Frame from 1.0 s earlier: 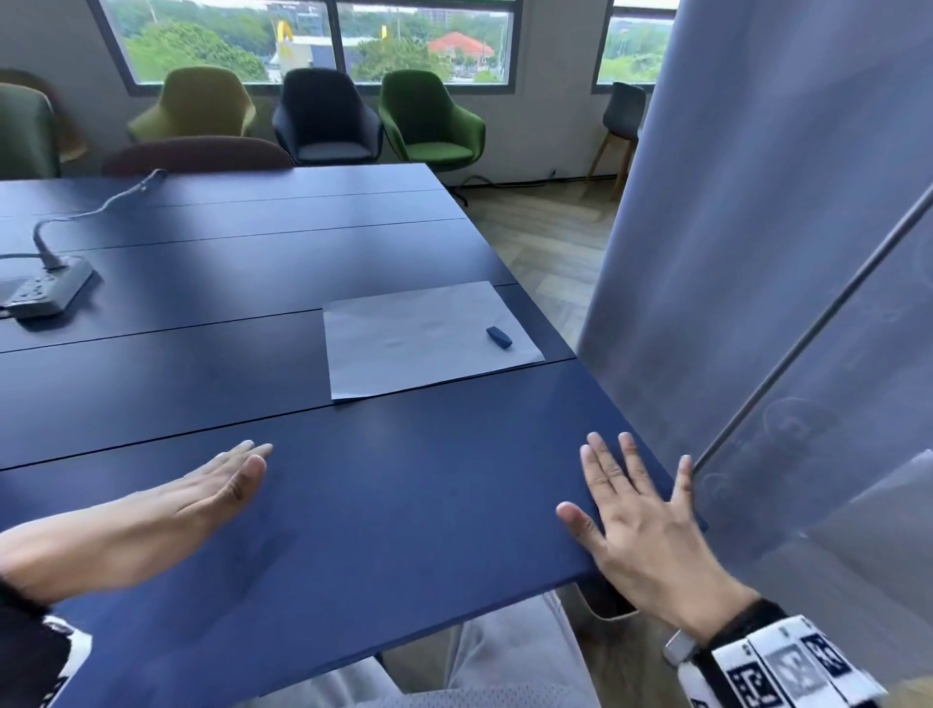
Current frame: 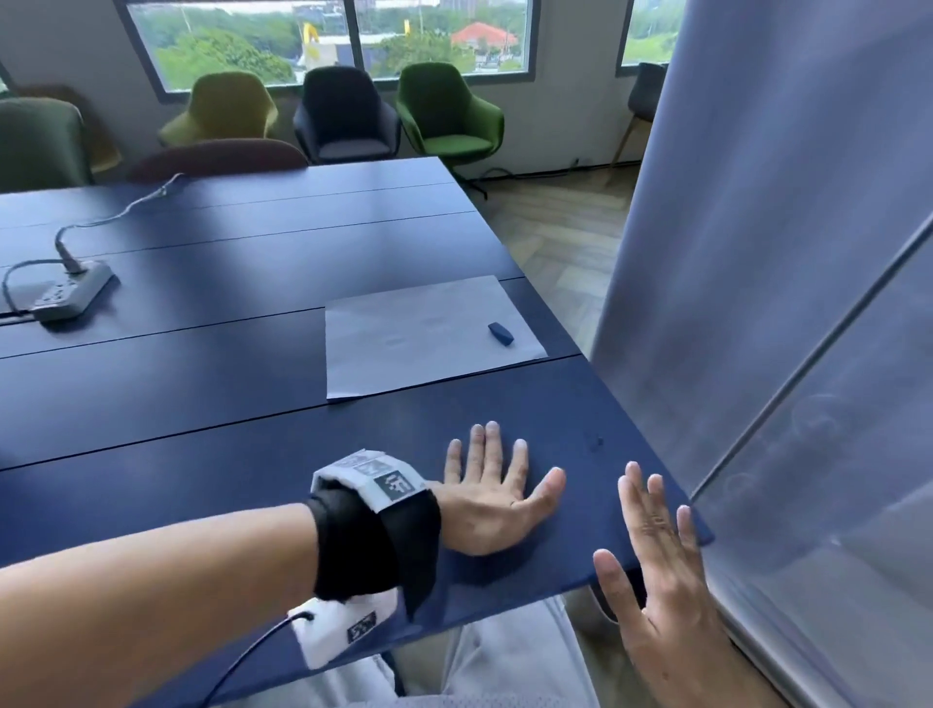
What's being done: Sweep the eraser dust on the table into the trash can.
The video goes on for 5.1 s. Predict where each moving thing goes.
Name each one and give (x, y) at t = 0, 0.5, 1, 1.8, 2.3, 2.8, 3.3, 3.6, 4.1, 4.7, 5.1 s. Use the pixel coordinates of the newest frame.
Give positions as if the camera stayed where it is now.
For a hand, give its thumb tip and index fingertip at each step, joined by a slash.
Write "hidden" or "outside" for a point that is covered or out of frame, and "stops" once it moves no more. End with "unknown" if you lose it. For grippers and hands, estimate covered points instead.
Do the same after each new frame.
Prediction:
brown plastic trash can: (612, 596) (612, 596) (612, 596) (612, 596) (641, 574) (679, 547) (777, 528) (763, 546) (754, 549) (747, 548) (745, 539)
left hand: (553, 458)/(511, 433) (509, 305)/(533, 348) (512, 376)/(509, 369) (554, 542)/(557, 396) (577, 540)/(570, 393) (565, 548)/(570, 396) (625, 475)/(565, 395) (803, 574)/(712, 465) (652, 484)/(587, 405) (618, 441)/(558, 378) (751, 489)/(688, 428)
right hand: (595, 551)/(610, 480) (557, 540)/(583, 486) (573, 546)/(598, 497) (688, 573)/(691, 600) unknown

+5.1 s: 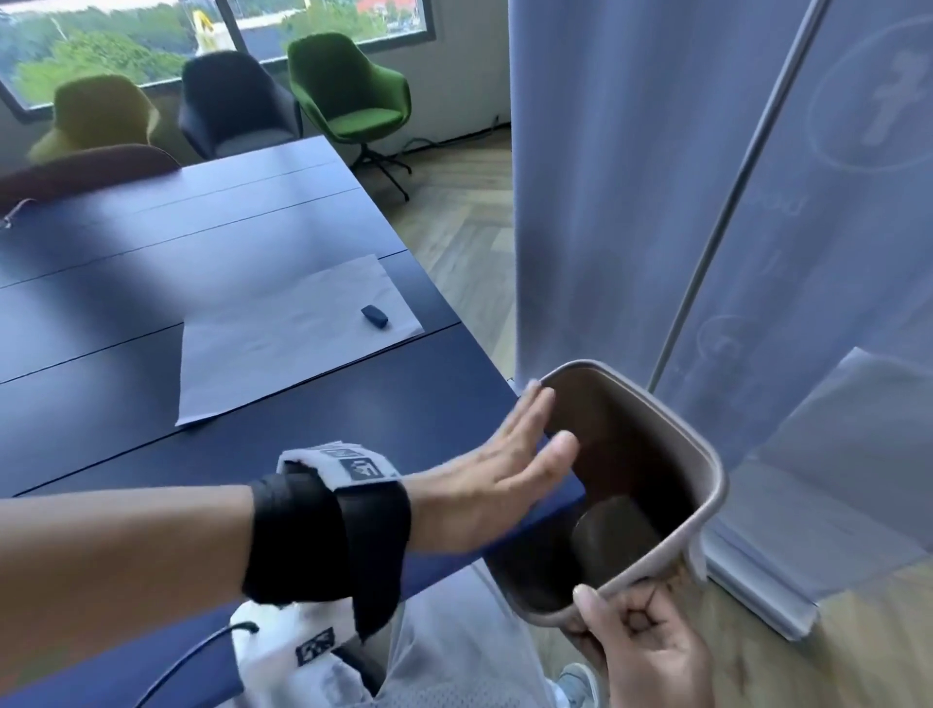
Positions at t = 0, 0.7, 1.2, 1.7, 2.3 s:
brown plastic trash can: (609, 491) (611, 520) (603, 526) (581, 514) (597, 533)
left hand: (575, 446)/(541, 386) (616, 425)/(560, 375) (652, 476)/(578, 450) (452, 493)/(453, 388) (437, 494)/(458, 380)
right hand: (548, 583)/(584, 615) (554, 616)/(571, 647) (572, 619)/(594, 644) (616, 570)/(629, 574) (599, 593)/(603, 586)

